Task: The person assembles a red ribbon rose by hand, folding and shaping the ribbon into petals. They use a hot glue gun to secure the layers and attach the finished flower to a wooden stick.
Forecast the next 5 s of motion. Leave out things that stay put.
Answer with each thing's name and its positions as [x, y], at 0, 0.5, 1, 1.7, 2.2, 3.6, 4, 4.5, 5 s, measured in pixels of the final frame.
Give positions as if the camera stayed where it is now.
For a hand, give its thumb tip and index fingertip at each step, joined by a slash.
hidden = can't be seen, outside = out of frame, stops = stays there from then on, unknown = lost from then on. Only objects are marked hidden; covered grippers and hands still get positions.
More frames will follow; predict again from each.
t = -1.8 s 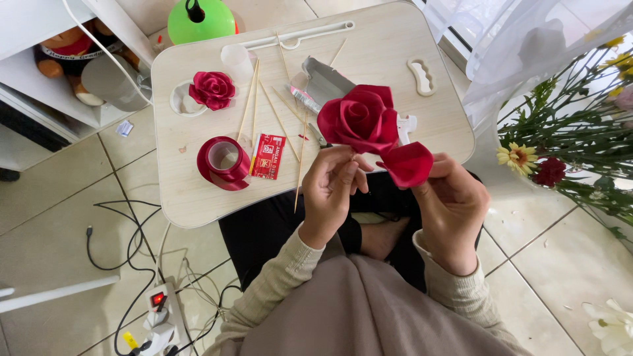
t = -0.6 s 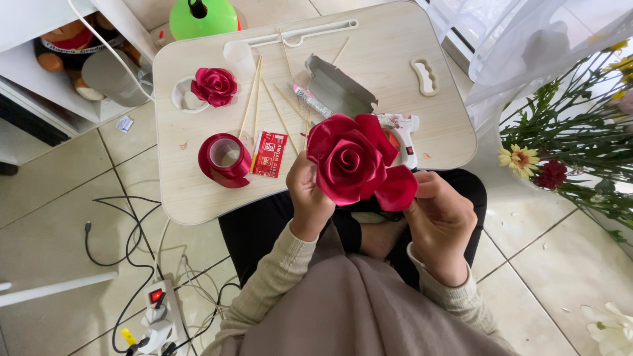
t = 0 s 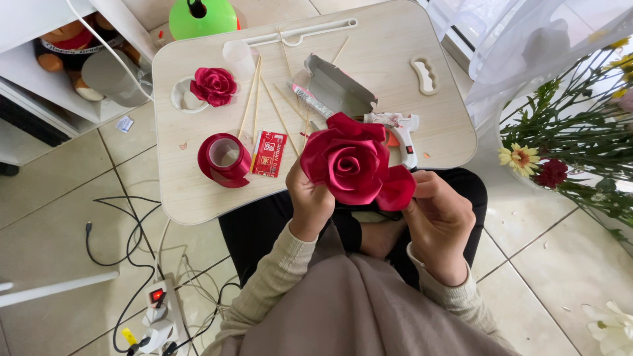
large red ribbon rose on a wooden stick: [346, 162] [353, 166] [354, 165] [349, 166] [349, 164] [357, 149] [361, 146] [369, 154] [375, 173]
left hand: [342, 158]/[341, 149] [345, 162]/[339, 159] [349, 161]/[343, 157] [346, 167]/[340, 159] [347, 167]/[341, 153] [351, 164]/[355, 154] [357, 166]/[362, 157] [363, 171]/[367, 163] [368, 180]/[370, 176]
right hand: [389, 189]/[395, 202] [392, 189]/[398, 201] [392, 187]/[398, 198] [397, 184]/[402, 198] [394, 177]/[400, 190] [385, 177]/[390, 191] [383, 173]/[386, 188] [389, 173]/[391, 184] [397, 183]/[402, 196]

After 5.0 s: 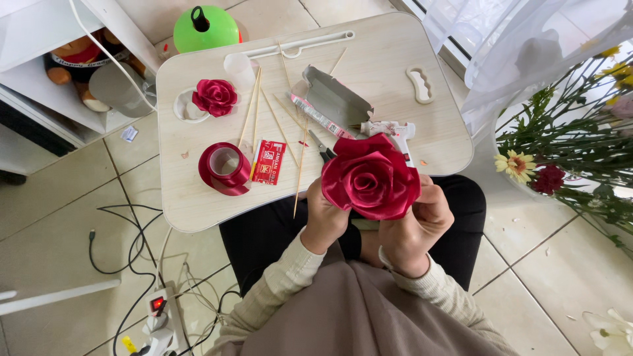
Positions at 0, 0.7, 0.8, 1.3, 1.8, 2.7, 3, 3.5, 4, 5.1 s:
large red ribbon rose on a wooden stick: [369, 179] [379, 207] [380, 211] [384, 229] [379, 231] [356, 191] [356, 182] [360, 181] [355, 181] [366, 188]
left hand: [362, 186]/[364, 181] [367, 208]/[368, 206] [367, 211]/[364, 212] [365, 211]/[364, 212] [359, 206]/[354, 219] [345, 206]/[350, 184] [347, 202]/[352, 173] [350, 200]/[354, 170] [353, 195]/[359, 171] [291, 170]/[327, 137]
right hand: [390, 188]/[396, 201] [398, 212]/[410, 215] [400, 217]/[413, 218] [396, 230]/[412, 223] [393, 238]/[409, 223] [374, 221]/[389, 201] [375, 219]/[394, 205] [377, 207]/[386, 201] [380, 239]/[386, 231] [347, 175]/[348, 152]

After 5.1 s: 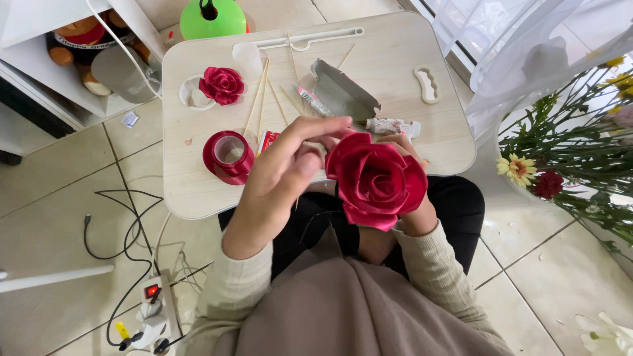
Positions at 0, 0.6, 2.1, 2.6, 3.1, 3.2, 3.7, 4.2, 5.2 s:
large red ribbon rose on a wooden stick: [378, 181] [372, 207] [358, 201] [356, 193] [361, 184] [363, 185] [358, 183] [350, 187] [349, 188]
left hand: [316, 153]/[349, 125] [355, 163]/[353, 172] [337, 151]/[347, 162] [328, 140]/[336, 145] [326, 150]/[339, 143] [325, 146]/[337, 143] [321, 151]/[326, 146] [311, 150]/[314, 153] [317, 158]/[323, 145]
right hand: [360, 166]/[361, 145] [372, 163]/[370, 152] [386, 146]/[382, 147] [383, 147]/[380, 146] [373, 154]/[377, 145] [372, 154]/[375, 146] [372, 156]/[377, 145] [358, 169]/[362, 158] [365, 165]/[369, 154]

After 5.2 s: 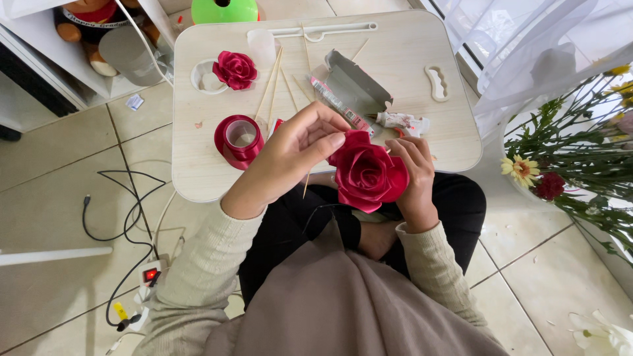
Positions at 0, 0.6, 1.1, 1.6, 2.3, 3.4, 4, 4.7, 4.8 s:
large red ribbon rose on a wooden stick: [368, 173] [368, 174] [369, 170] [366, 171] [368, 170] [353, 166] [352, 155] [353, 149] [353, 147]
left hand: [345, 137]/[349, 125] [340, 132]/[340, 137] [342, 133]/[346, 127] [344, 134]/[341, 130] [333, 124]/[337, 121] [331, 156]/[343, 138] [331, 152]/[327, 140] [326, 139]/[326, 143] [323, 139]/[323, 144]
right hand: [381, 153]/[385, 143] [381, 151]/[382, 144] [384, 150]/[388, 142] [384, 151]/[389, 143] [384, 151]/[386, 142] [361, 157]/[365, 151] [361, 155]/[364, 157] [356, 154]/[361, 156] [356, 154]/[362, 157]

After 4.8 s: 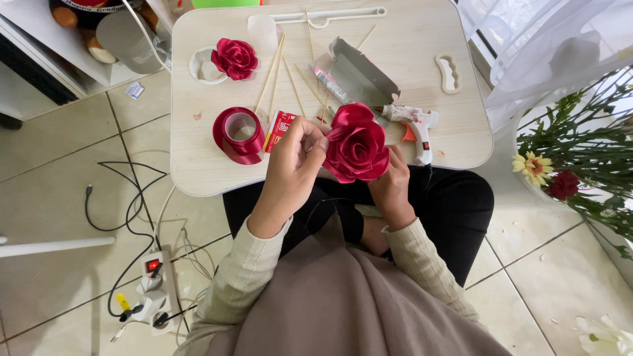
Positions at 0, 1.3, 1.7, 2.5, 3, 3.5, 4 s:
large red ribbon rose on a wooden stick: [356, 145] [352, 147] [364, 152] [386, 114] [383, 64] [373, 63] [354, 50]
left hand: [323, 137]/[323, 143] [358, 175]/[332, 131] [376, 187]/[351, 138] [391, 143]/[367, 63] [371, 80]/[365, 18] [365, 80]/[357, 22] [350, 64]/[350, 23]
right hand: [359, 151]/[366, 155] [364, 146]/[365, 152] [360, 147]/[364, 148] [368, 101]/[374, 88] [371, 85]/[379, 61] [393, 73]/[397, 59] [378, 49]/[380, 46]

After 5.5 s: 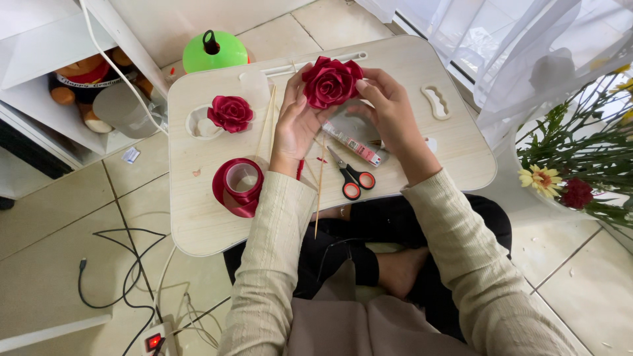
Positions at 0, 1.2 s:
right hand: [358, 83]/[349, 74] [371, 78]/[359, 78]

